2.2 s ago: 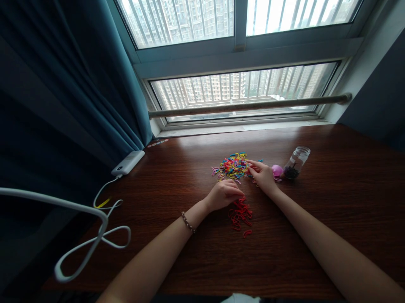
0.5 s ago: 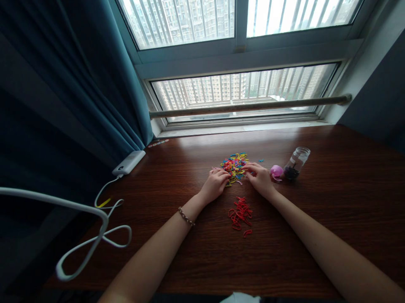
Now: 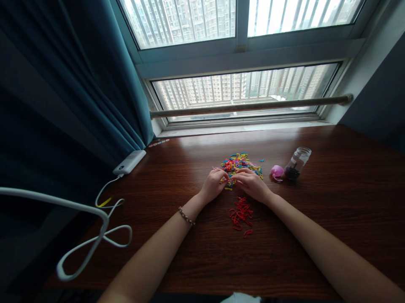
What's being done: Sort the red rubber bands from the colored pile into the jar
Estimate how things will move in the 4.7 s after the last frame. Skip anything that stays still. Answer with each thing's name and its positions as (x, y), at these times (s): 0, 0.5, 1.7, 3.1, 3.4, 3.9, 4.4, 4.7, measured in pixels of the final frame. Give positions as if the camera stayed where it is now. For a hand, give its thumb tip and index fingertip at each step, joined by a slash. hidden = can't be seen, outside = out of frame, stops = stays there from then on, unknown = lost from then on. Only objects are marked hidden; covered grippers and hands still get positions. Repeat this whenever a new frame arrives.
red rubber band: (235, 177) (241, 187) hidden hidden hidden hidden hidden hidden
left hand: (228, 180)/(229, 181) (233, 181)/(232, 171) (242, 206)/(242, 207) (230, 179)/(230, 180) (245, 201)/(249, 202) (230, 180)/(232, 179) (232, 183)/(235, 176) (231, 183)/(233, 174)
right hand: (237, 182)/(230, 180) (240, 184)/(238, 186) (240, 177)/(235, 174) (242, 176)/(237, 174) (244, 173)/(238, 170) (249, 169)/(247, 170) (248, 170)/(247, 171) (250, 167)/(249, 168)

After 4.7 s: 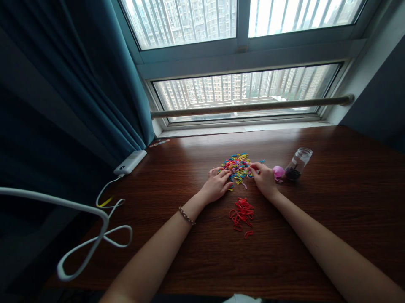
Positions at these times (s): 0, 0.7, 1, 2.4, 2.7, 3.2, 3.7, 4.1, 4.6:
left hand: (232, 184)/(234, 174) (233, 184)/(235, 174) (232, 183)/(232, 173) (247, 201)/(242, 203) (247, 202)/(245, 203) (242, 193)/(244, 192) (224, 173)/(227, 173) (223, 172)/(226, 170) (234, 182)/(239, 180)
right hand: (251, 168)/(249, 168) (251, 168)/(249, 167) (243, 171)/(243, 176) (247, 197)/(247, 196) (246, 196)/(248, 195) (244, 181)/(247, 182) (249, 169)/(248, 169) (250, 169)/(249, 169) (243, 176)/(240, 177)

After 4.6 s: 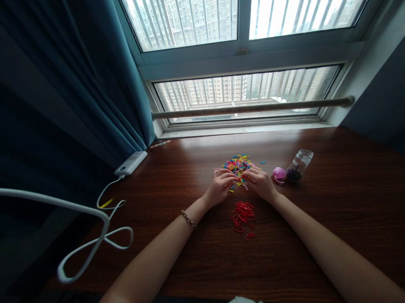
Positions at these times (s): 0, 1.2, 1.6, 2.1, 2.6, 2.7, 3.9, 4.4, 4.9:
left hand: (235, 183)/(241, 181) (226, 175)/(228, 176) (233, 182)/(233, 182) (226, 176)/(227, 173) (218, 173)/(219, 171) (219, 173)/(219, 171) (227, 161)/(230, 163) (221, 163)/(223, 162) (221, 162)/(222, 161)
right hand: (244, 177)/(241, 178) (246, 178)/(241, 175) (240, 182)/(235, 181) (245, 177)/(241, 178) (237, 201)/(244, 202) (239, 195)/(243, 196) (258, 164)/(250, 165) (259, 164)/(252, 169) (249, 176)/(251, 191)

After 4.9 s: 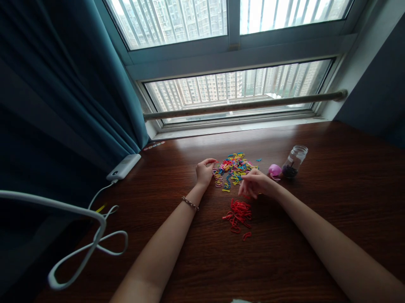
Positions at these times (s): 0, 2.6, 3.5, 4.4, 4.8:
left hand: (216, 162)/(217, 161) (213, 204)/(214, 203) (225, 165)/(227, 164) (223, 160)/(225, 160) (222, 159)/(223, 158)
right hand: (244, 175)/(246, 191) (258, 171)/(255, 169) (249, 161)/(244, 158) (244, 166)/(242, 167) (245, 166)/(241, 164)

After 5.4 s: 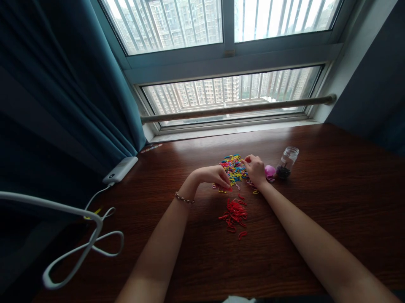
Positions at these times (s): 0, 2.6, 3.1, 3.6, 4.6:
left hand: (229, 189)/(230, 191) (220, 168)/(218, 168) (218, 166)/(217, 166) (215, 166)/(217, 167) (221, 168)/(222, 165)

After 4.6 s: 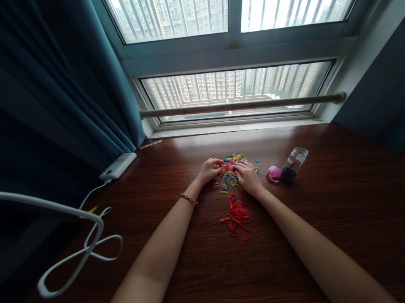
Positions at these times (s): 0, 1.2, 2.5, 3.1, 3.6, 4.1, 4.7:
pile of red rubber bands: (237, 216) (237, 216) (237, 220) (237, 228) stops
left hand: (223, 167)/(224, 164) (225, 164)/(225, 163) (231, 203)/(236, 204) (223, 180)/(221, 175) (216, 171)/(217, 170) (220, 174)/(219, 175) (211, 170)/(211, 167)
right hand: (237, 171)/(231, 166) (237, 170)/(232, 164) (236, 202)/(233, 206) (233, 170)/(227, 170) (234, 168)/(225, 166) (235, 161)/(234, 162) (230, 167)/(227, 168)

